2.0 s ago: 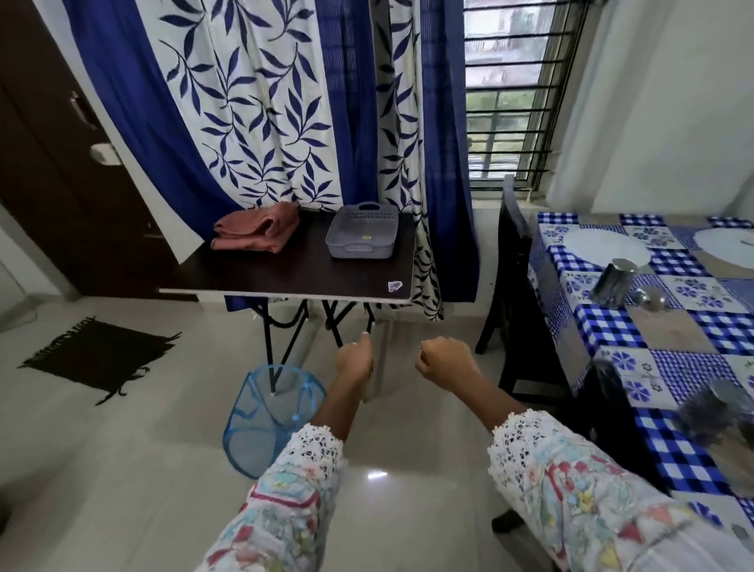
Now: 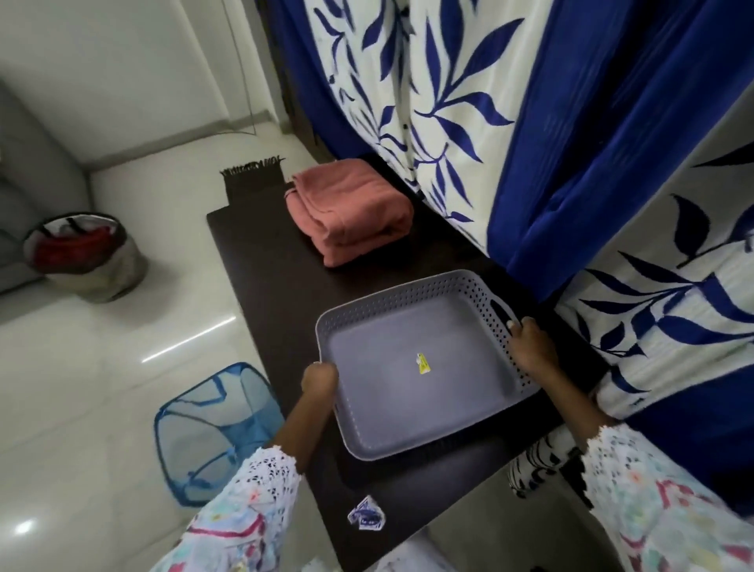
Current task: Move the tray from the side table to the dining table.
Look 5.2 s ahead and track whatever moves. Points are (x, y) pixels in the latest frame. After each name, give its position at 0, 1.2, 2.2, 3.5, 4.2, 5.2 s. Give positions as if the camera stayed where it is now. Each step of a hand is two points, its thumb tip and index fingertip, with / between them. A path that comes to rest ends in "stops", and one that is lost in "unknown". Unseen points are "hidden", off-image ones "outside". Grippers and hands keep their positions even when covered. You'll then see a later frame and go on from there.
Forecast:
grey perforated plastic tray: (424, 360) outside hidden hidden hidden hidden
left hand: (330, 364)/(333, 368) outside unknown
right hand: (513, 321)/(521, 330) outside unknown

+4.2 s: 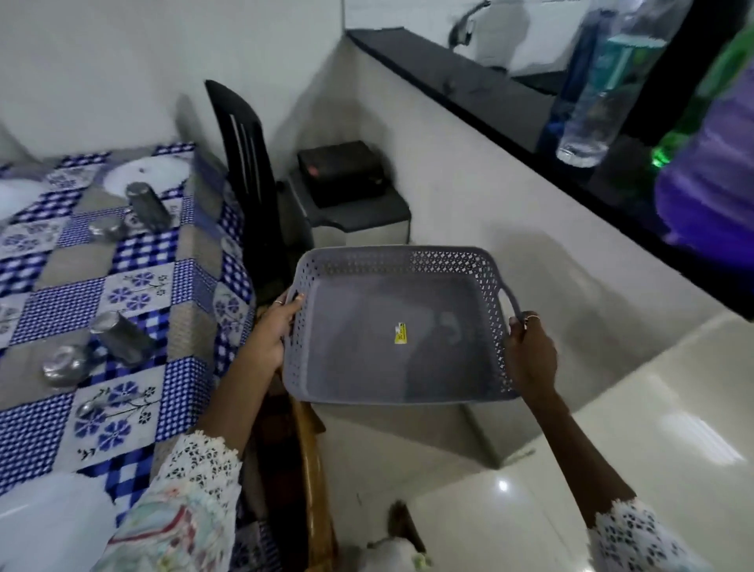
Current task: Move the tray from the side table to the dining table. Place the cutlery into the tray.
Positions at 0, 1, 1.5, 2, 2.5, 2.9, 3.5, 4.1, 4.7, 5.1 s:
grey perforated plastic tray: (401, 327) (199, 236) (113, 248) outside outside outside stops
steel tumbler: (123, 337) (123, 337) (123, 337) (123, 337) (123, 337) (123, 337) (1, 333) outside outside outside
left hand: (305, 295)/(313, 287) (112, 256)/(119, 245) (18, 263)/(25, 276) outside unknown
right hand: (520, 321)/(519, 326) (209, 152)/(218, 157) (74, 153)/(80, 159) (21, 208)/(19, 211) (43, 246)/(41, 247) (37, 273)/(29, 285) outside outside outside outside

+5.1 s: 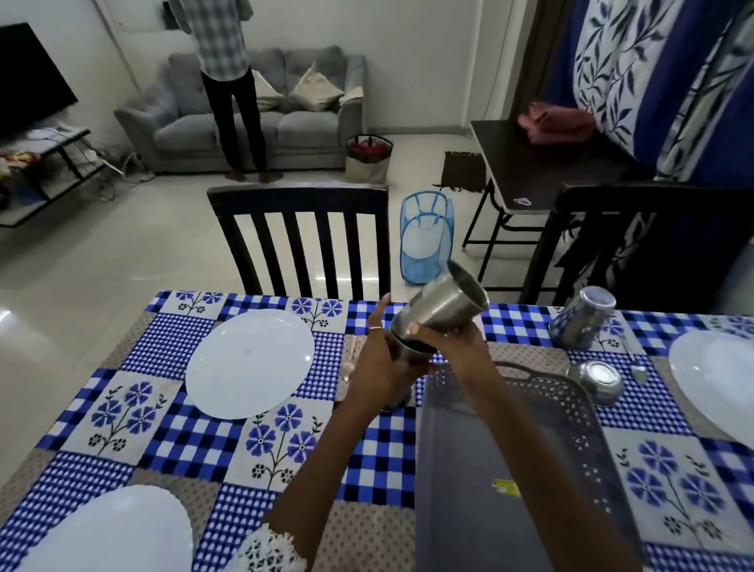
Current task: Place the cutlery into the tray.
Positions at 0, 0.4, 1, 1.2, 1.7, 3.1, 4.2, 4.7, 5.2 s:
steel tumbler: (403, 366) (473, 356) (485, 328) (500, 327) (599, 417) (690, 518) (647, 438) (659, 467) (674, 469)
steel tumbler: (441, 307) (458, 317) (444, 308) (458, 310) (576, 399) hidden hidden hidden hidden
steel tumbler: (582, 317) (597, 306) (597, 322) (581, 377) (643, 461) outside outside outside outside
left hand: (432, 366)/(385, 296) (489, 334)/(462, 305) (472, 305)/(449, 310) (490, 314)/(477, 319) (608, 424)/(605, 427) (695, 508)/(679, 518) (660, 432)/(656, 445) (651, 436)/(649, 452) (642, 428)/(621, 433)
right hand: (409, 335)/(425, 305) (553, 311)/(572, 280) (615, 340)/(628, 321) (623, 402)/(608, 371) (700, 515)/(727, 488) outside outside outside outside

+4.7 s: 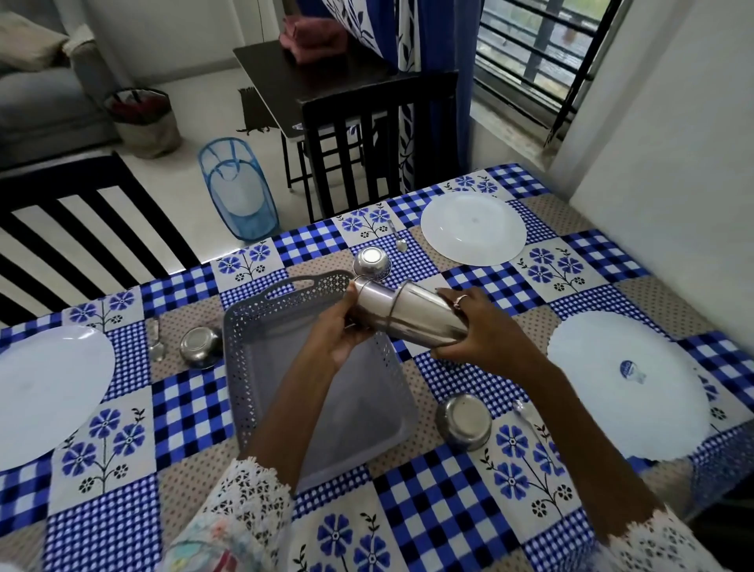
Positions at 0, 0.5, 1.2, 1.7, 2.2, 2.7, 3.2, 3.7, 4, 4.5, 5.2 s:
steel tumbler: (377, 305) (391, 302) (384, 288) (421, 322) (399, 316) (433, 327) hidden hidden hidden hidden hidden
steel tumbler: (428, 316) (516, 356) (503, 355) (503, 355) (493, 339) (476, 323) (447, 333) (444, 342) stops
steel tumbler: (462, 333) (462, 333) (436, 319) (401, 288) hidden hidden hidden hidden hidden hidden hidden
small steel bowl: (463, 421) (463, 421) (463, 421) (463, 421) (463, 421) (463, 421) (463, 421) (477, 359) (356, 274) (305, 293) (170, 376)
small steel bowl: (372, 262) (372, 262) (372, 262) (372, 262) (372, 262) (372, 262) (372, 262) (372, 262) (372, 262) (367, 268) (168, 370)
left hand: (358, 288)/(367, 299) (355, 284)/(358, 295) (345, 273)/(352, 280) (418, 303)/(412, 291) (368, 299)/(373, 309) (422, 305)/(445, 321) (425, 336)/(444, 339) (395, 294)/(415, 316) (340, 255)/(364, 262) (279, 274)/(308, 282) (131, 358)/(173, 352)
right hand: (431, 355)/(438, 291) (507, 366)/(518, 332) (421, 342)/(440, 290) (392, 324)/(408, 241) (491, 339)/(508, 318) (475, 312)/(492, 292) (425, 339)/(469, 292) (443, 369)/(487, 330) (375, 300)/(380, 252) (357, 269)/(355, 245) (183, 332)/(176, 315)

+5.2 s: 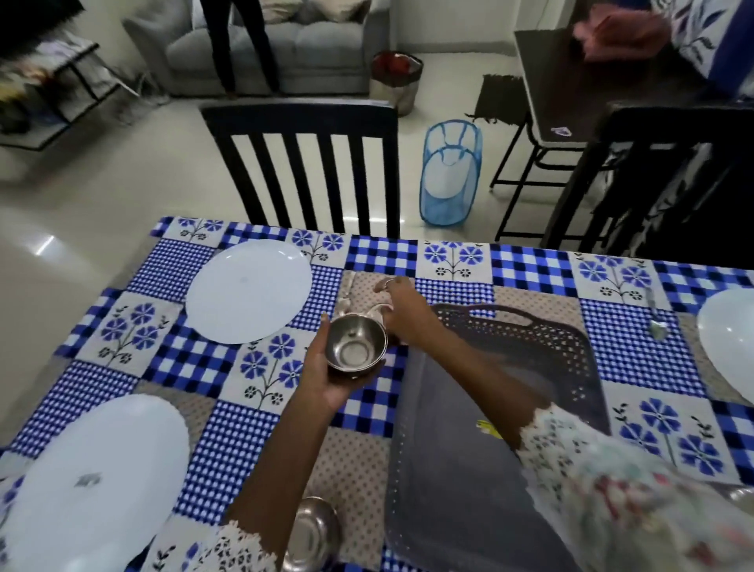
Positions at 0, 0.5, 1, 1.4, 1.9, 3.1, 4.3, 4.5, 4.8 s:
small steel bowl: (356, 350) (303, 384) (268, 432) (268, 464) (472, 548) outside stops
small steel bowl: (356, 342) (305, 377) (270, 426) (269, 458) (473, 543) hidden hidden hidden hidden
small steel bowl: (383, 318) (338, 305) (281, 410) (282, 439) (471, 507) hidden hidden hidden hidden
small steel bowl: (309, 533) (309, 533) (292, 530) (309, 522) (476, 516) hidden hidden hidden hidden
steel spoon: outside outside outside outside outside outside outside (736, 373) (547, 403)
steel spoon: (654, 316) (654, 316) (654, 316) (654, 316) (654, 316) (654, 316) (715, 358) (712, 358) (540, 394)
left hand: (336, 315)/(368, 328) (275, 348)/(319, 361) (247, 400)/(274, 404) (234, 425)/(279, 438) (466, 485)/(500, 515) outside (722, 315)/(731, 333) (703, 327)/(742, 338) (538, 358)/(594, 375)
right hand: (379, 308)/(378, 287) (298, 333)/(339, 298) (265, 563)/(289, 483) outside/(316, 495) outside/(485, 550) outside outside (731, 326)/(727, 325) (553, 354)/(552, 353)

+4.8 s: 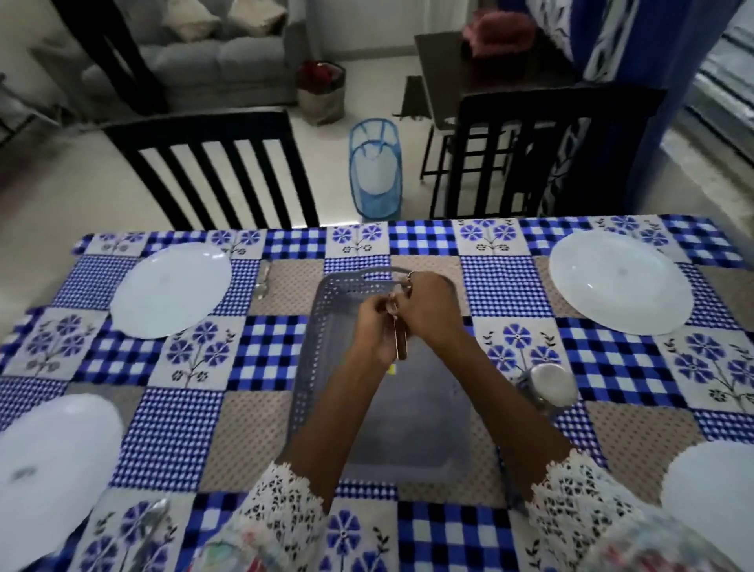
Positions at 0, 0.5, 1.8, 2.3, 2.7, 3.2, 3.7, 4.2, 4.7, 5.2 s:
steel spoon: (399, 328) (233, 372) hidden (351, 394) (540, 456) (549, 455) (556, 455) (563, 454) stops
steel spoon: (399, 324) (236, 371) hidden (352, 394) (539, 456) (549, 455) (556, 455) (563, 454) stops
steel spoon: (150, 528) hidden hidden (352, 394) (539, 455) (549, 455) (556, 455) (563, 454) stops
steel spoon: (263, 281) (263, 281) hidden (359, 390) (538, 453) (548, 454) (555, 454) (563, 454) stops
white plate with blue sticker: (716, 501) (716, 501) (716, 501) (716, 501) (716, 501) (716, 501) (716, 501) (749, 557) stops
left hand: (389, 294)/(415, 294) (175, 470)/(155, 475) unknown
right hand: (399, 289)/(404, 291) (232, 371)/(235, 375) (188, 416)/(193, 400) (350, 403)/(351, 392) (554, 469)/(545, 467) (572, 448)/(565, 456) (709, 496)/(715, 489) outside outside outside

